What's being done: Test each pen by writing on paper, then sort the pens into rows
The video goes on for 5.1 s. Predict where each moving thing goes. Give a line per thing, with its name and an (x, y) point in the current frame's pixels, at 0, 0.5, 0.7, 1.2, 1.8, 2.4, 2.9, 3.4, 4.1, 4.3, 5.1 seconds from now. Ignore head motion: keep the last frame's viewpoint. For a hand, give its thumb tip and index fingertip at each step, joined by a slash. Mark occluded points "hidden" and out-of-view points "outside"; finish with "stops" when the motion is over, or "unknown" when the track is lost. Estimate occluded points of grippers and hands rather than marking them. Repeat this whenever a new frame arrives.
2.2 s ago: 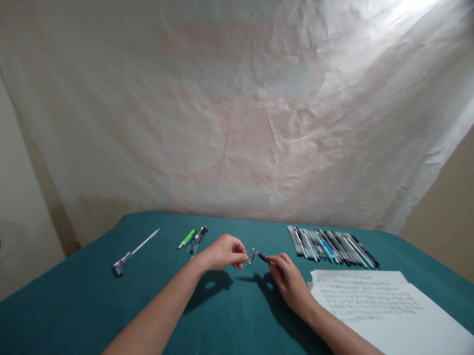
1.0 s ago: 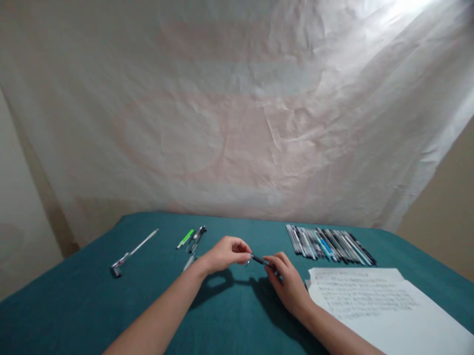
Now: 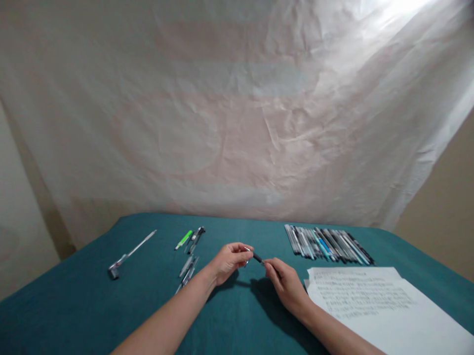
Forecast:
clear pen with black grip: (264, 263) (264, 263) (264, 263) (264, 263) (274, 265) (400, 283) (432, 311) stops
left hand: (252, 255)/(253, 251) (252, 254)/(252, 249) (251, 254)/(252, 249) (252, 255)/(253, 250) (254, 242)/(256, 243) outside/(351, 343) outside/(348, 340) outside/(348, 339) unknown
right hand: (268, 268)/(264, 270) (268, 268)/(266, 267) (267, 269)/(267, 270) (269, 267)/(265, 273) (271, 271)/(263, 255) (376, 275)/(369, 278) (392, 301)/(394, 307) (392, 303)/(400, 314) stops

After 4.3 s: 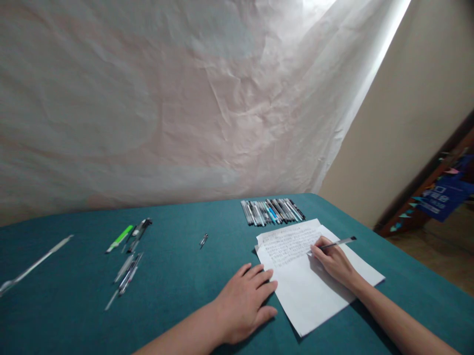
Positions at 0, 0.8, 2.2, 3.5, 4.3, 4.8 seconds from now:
clear pen with black grip: (333, 245) (333, 245) (264, 248) (237, 258) (239, 265) (234, 259)
clear pen cap: (204, 241) (204, 241) (204, 238) (216, 239) (218, 242) (215, 238)
right hand: (313, 248)/(317, 253) (313, 248)/(317, 253) (255, 242)/(249, 243) (234, 256)/(225, 252) (234, 262)/(220, 257) (229, 260)/(219, 251)

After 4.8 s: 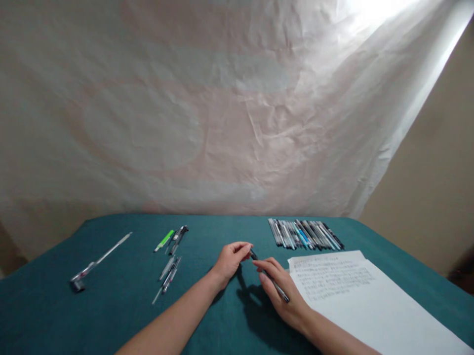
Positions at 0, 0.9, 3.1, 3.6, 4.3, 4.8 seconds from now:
clear pen with black grip: (270, 277) (269, 230) stops
left hand: (251, 247)/(254, 247) (237, 243)/(238, 240) (242, 244)/(243, 243) (215, 235)/(216, 231) (182, 234)/(186, 233) (186, 237)/(188, 236)
right hand: (265, 277)/(254, 266) (273, 240)/(274, 245) unknown

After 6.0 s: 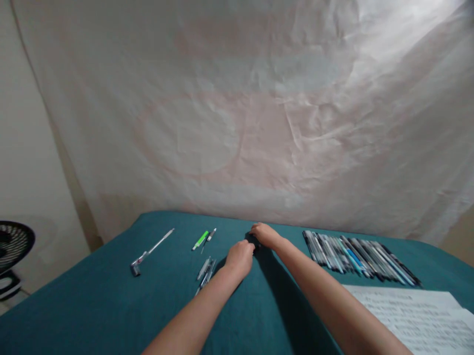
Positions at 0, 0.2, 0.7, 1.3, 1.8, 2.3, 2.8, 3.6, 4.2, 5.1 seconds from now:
gray pen with black grip: (250, 247) (252, 250) (258, 257) (289, 295) (293, 294) (295, 296) (297, 299) (290, 291) stops
thin ink refill: hidden hidden hidden (300, 271) (320, 264) (321, 263) (322, 267) hidden hidden hidden
left hand: (250, 252)/(254, 253) (250, 254)/(253, 254) (255, 259)/(260, 258) (296, 292)/(294, 283) (298, 289)/(299, 281) (299, 294)/(301, 285) (302, 300)/(304, 292) (293, 284)/(296, 280) stops

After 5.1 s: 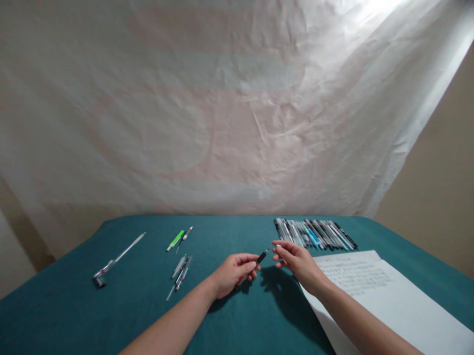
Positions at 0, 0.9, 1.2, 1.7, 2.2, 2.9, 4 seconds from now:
right hand: (278, 248)/(274, 244) (276, 255)/(273, 253) (276, 259)/(273, 258) (274, 258)/(276, 267) (274, 254)/(265, 251) (273, 255)/(269, 257) (273, 255)/(265, 252)

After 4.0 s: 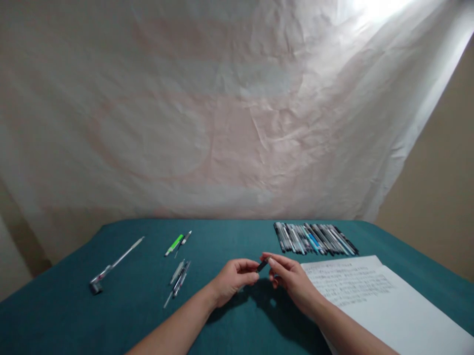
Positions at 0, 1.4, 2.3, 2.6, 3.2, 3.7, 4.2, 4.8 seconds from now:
gray pen with black grip: (254, 273) (263, 278) (403, 289) (403, 289) (412, 290) stops
left hand: (260, 278)/(263, 270) (269, 272)/(270, 268) (309, 320)/(315, 311) outside/(335, 321) (332, 354)/(334, 320) stops
right hand: (272, 261)/(264, 257) (275, 271)/(266, 257) (372, 285)/(371, 285) (372, 285)/(371, 288) (382, 288)/(387, 297) stops

